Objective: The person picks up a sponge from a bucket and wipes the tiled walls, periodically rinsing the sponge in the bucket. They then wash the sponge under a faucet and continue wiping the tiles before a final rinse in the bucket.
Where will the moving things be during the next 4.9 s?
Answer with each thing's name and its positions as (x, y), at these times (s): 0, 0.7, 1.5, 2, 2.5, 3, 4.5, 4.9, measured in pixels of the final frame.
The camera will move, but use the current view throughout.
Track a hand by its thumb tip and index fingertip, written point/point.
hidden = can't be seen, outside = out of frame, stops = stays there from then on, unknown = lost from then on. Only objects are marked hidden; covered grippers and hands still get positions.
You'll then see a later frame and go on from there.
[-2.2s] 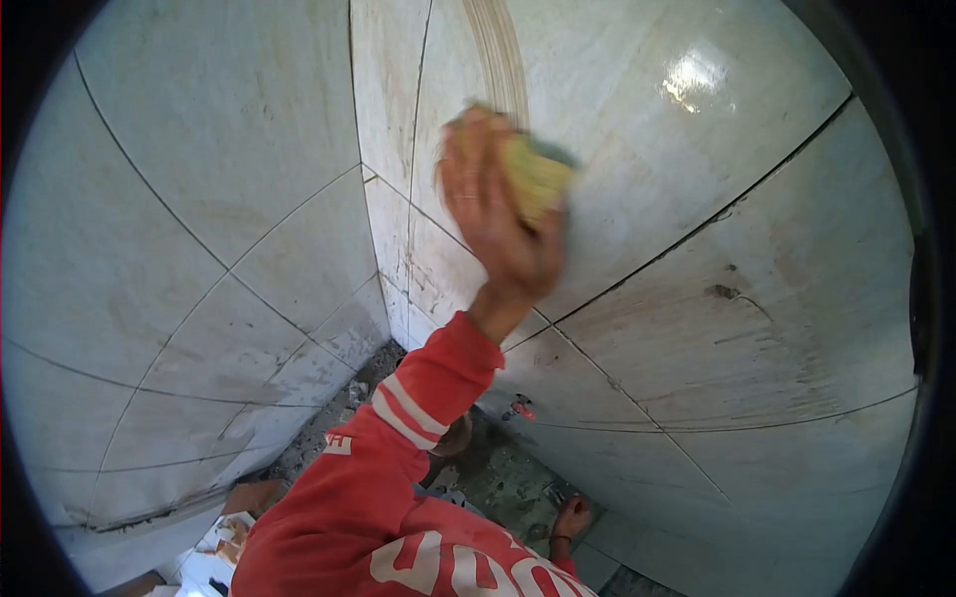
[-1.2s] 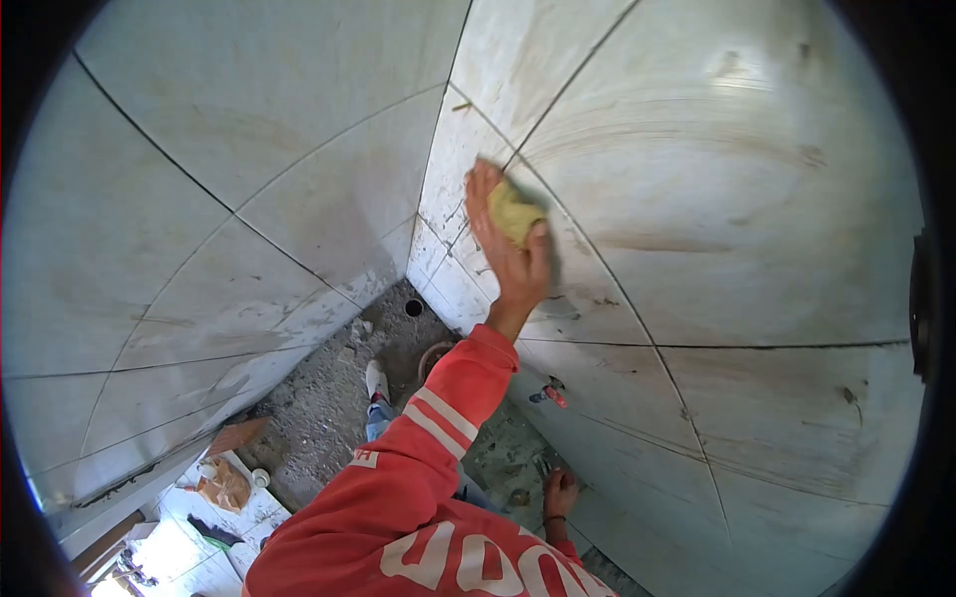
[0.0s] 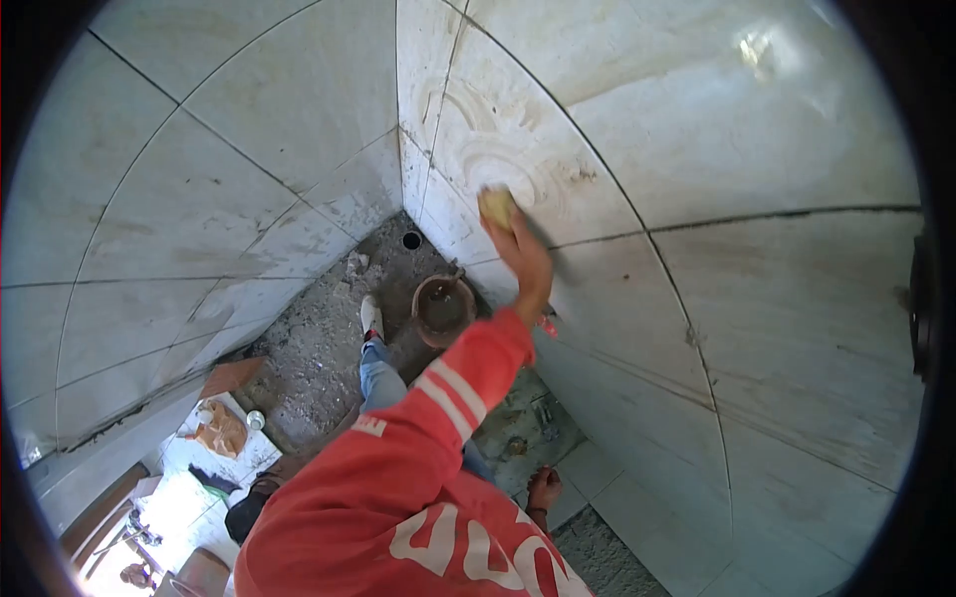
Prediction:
yellow sponge: (497, 207) (447, 342) (438, 362) (455, 317) (461, 320) (462, 323) (686, 338) (699, 356)
left hand: (516, 204)/(489, 187) (447, 301)/(469, 312) (366, 325)/(371, 311) (364, 335)/(376, 317) (369, 328)/(373, 313) (354, 337)/(366, 327) (350, 272)/(357, 265) (332, 261)/(338, 257)
right hand: (547, 463)/(538, 469) (493, 407)/(499, 402) (427, 355)/(426, 357) (449, 318)/(455, 320) (455, 318)/(452, 323) (462, 315)/(457, 320) (650, 331)/(691, 341) (672, 342)/(702, 366)

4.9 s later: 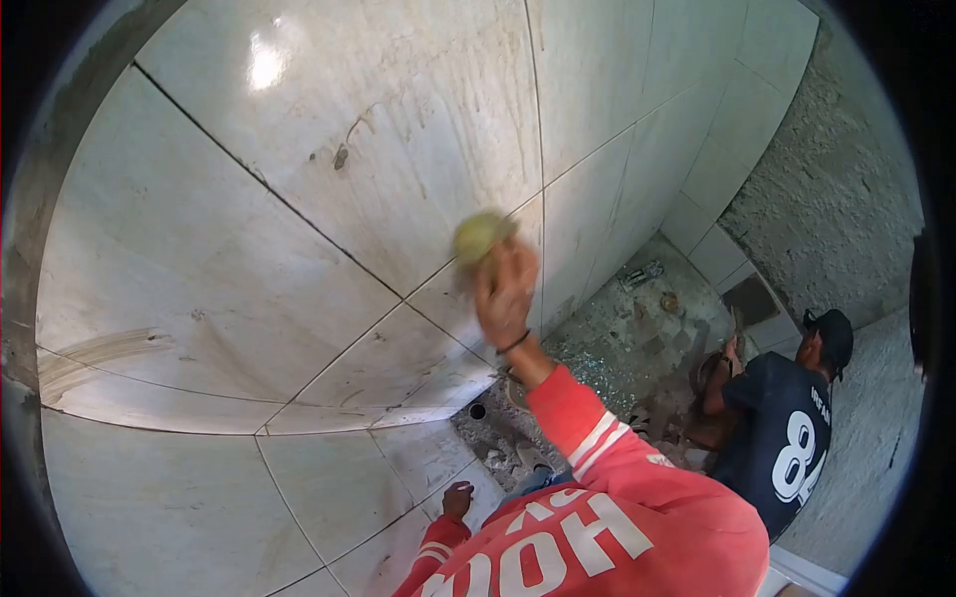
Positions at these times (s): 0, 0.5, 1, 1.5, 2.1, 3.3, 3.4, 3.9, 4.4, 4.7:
yellow sponge: (484, 242) (460, 258) (494, 234) (484, 240) (482, 244) (271, 121) (256, 281) (177, 117) (208, 27) (122, 362)
left hand: (469, 484)/(467, 479) (467, 487)/(465, 482) (470, 497)/(469, 493) (462, 499)/(461, 493) (474, 520)/(471, 514) (466, 504)/(468, 501) (469, 502)/(470, 499) (469, 487)/(471, 485) (468, 472)/(472, 473) (476, 432)/(472, 427)
right hand: (476, 266)/(490, 239) (458, 283)/(475, 253) (469, 274)/(492, 244) (475, 260)/(497, 235) (475, 259)/(499, 240) (263, 219)/(282, 146) (272, 313)/(266, 264) (204, 166)/(183, 107) (203, 75)/outside (158, 380)/(114, 396)

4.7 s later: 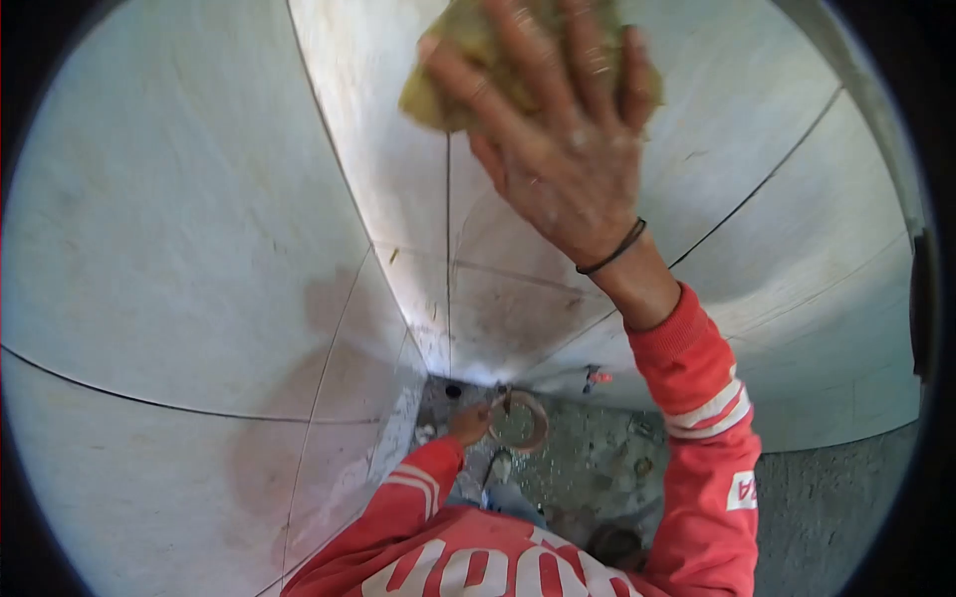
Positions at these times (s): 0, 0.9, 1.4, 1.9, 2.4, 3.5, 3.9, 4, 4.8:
yellow sponge: (515, 63) hidden hidden (439, 346) (429, 334) (498, 342) (492, 364) (496, 374) (498, 380)
left hand: (490, 418)/(487, 411) (448, 507)/(442, 504) (467, 422)/(467, 414) (456, 433)/(457, 427) (454, 435)/(455, 430) stops
right hand: (495, 122)/(454, 58) (467, 214)/(456, 180) (439, 300)/(426, 291) (435, 349)/(422, 343) (417, 341)/(416, 334) (497, 348)/(495, 339) (486, 365)/(495, 362) (487, 370)/(498, 367) (498, 376)/(505, 380)

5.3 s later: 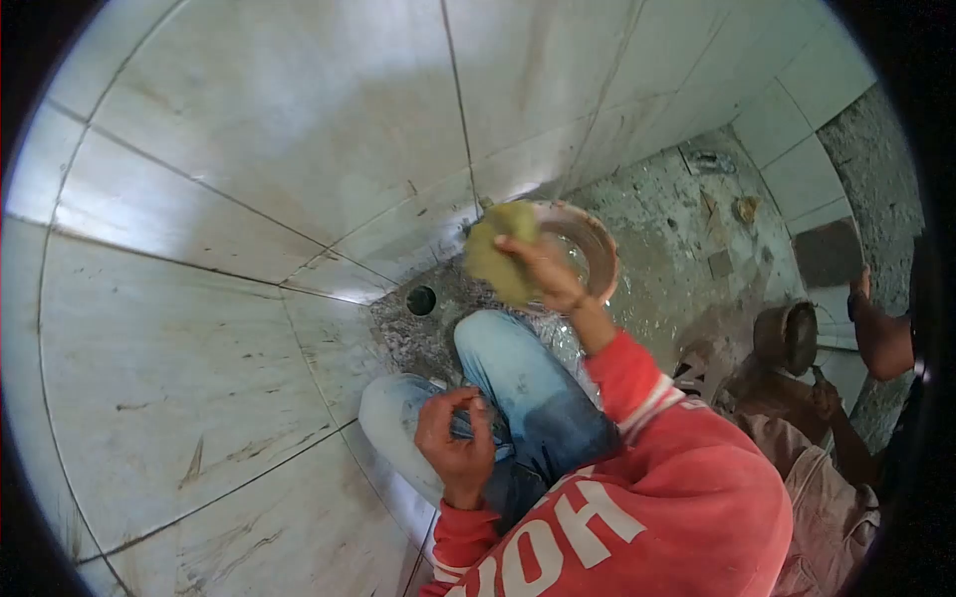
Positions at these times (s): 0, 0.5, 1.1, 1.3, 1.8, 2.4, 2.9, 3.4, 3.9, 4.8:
yellow sponge: (502, 251) (623, 264) (703, 288) (681, 277) (629, 289) (657, 285) (532, 205) (458, 233) (532, 211) (607, 170)
orange plastic bucket with wire handle: (565, 257) (546, 261) (632, 275) stops
left hand: (470, 398)/(467, 392) (518, 273)/(486, 261) (676, 292)/(667, 294) (669, 288)/(658, 289) (439, 237)/(406, 204) (354, 262)/(347, 248) (348, 277)/(342, 268) (349, 328)/(339, 311) (336, 333)/(334, 304) (356, 329)/(355, 309)
right hand: (505, 235)/(500, 225) (624, 250)/(610, 251) (697, 288)/(693, 289) (672, 288)/(681, 282) (629, 303)/(632, 302) (663, 264)/(672, 272) (538, 188)/(544, 189) (463, 224)/(469, 223) (532, 200)/(542, 209) (603, 165)/(608, 170)

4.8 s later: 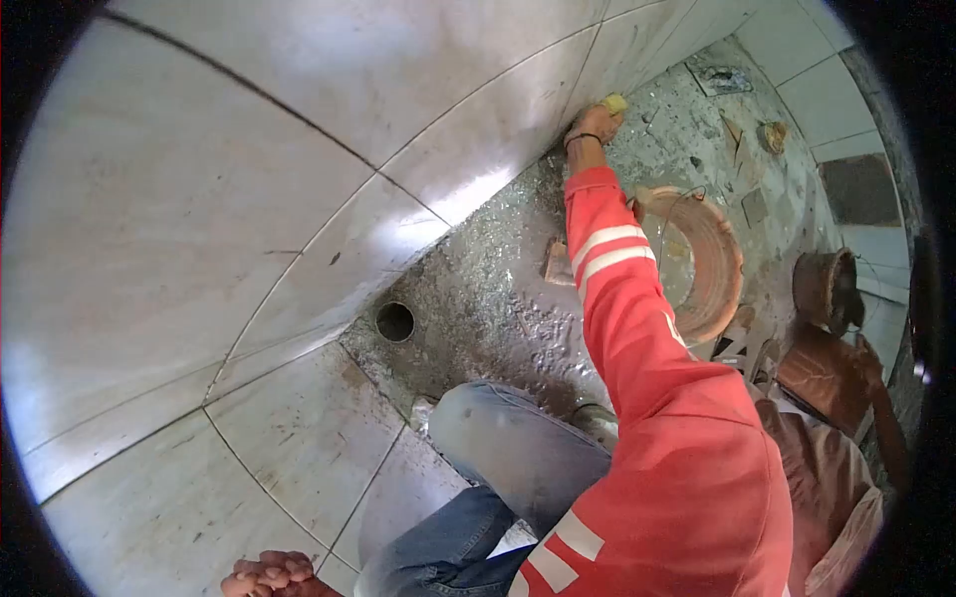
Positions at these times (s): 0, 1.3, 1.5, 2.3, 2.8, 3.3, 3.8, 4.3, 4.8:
yellow sponge: (611, 106) (628, 97) (583, 113) (425, 254) (193, 422) (128, 442) (51, 460) (347, 255) (363, 297)
left hand: outside/(252, 575) outside/(237, 565) (229, 572)/(223, 537) outside outside/(214, 596) outside outside outside outside
right hand: (606, 99)/(611, 104) (610, 80)/(602, 81) (564, 114)/(580, 116) (411, 245)/(400, 250) (192, 445)/(188, 417) (166, 462)/(142, 466) (99, 478)/(77, 482) (372, 288)/(341, 287) (374, 300)/(352, 298)

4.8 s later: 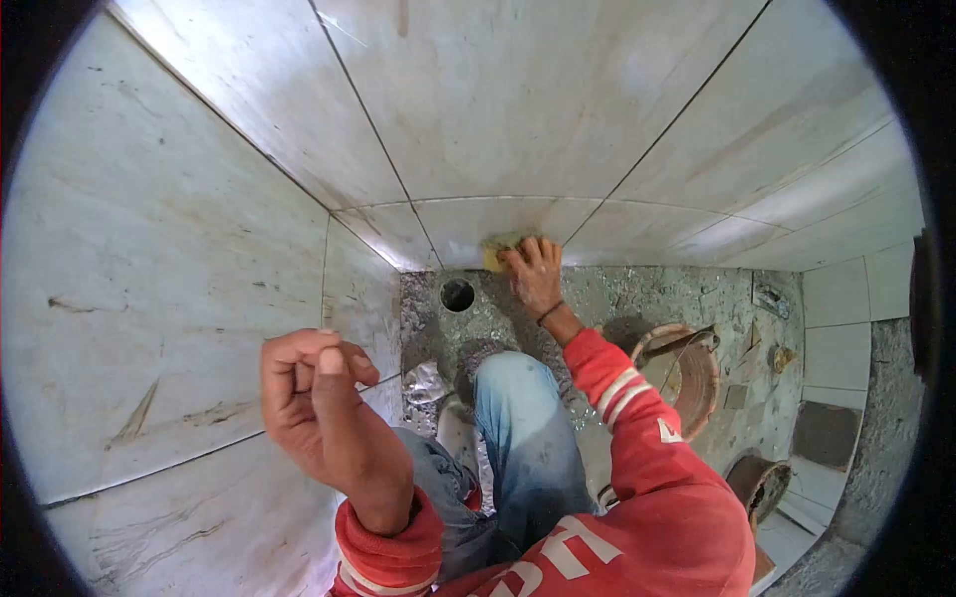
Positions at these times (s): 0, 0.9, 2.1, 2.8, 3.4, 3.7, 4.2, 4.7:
orange plastic bucket with wire handle: (674, 382) (674, 382) (744, 374) hidden hidden hidden hidden hidden
left hand: (314, 351)/(319, 341) (293, 392)/(295, 379) unknown
right hand: (509, 260)/(503, 247) (500, 286)/(491, 275) (751, 384)/(745, 396) unknown

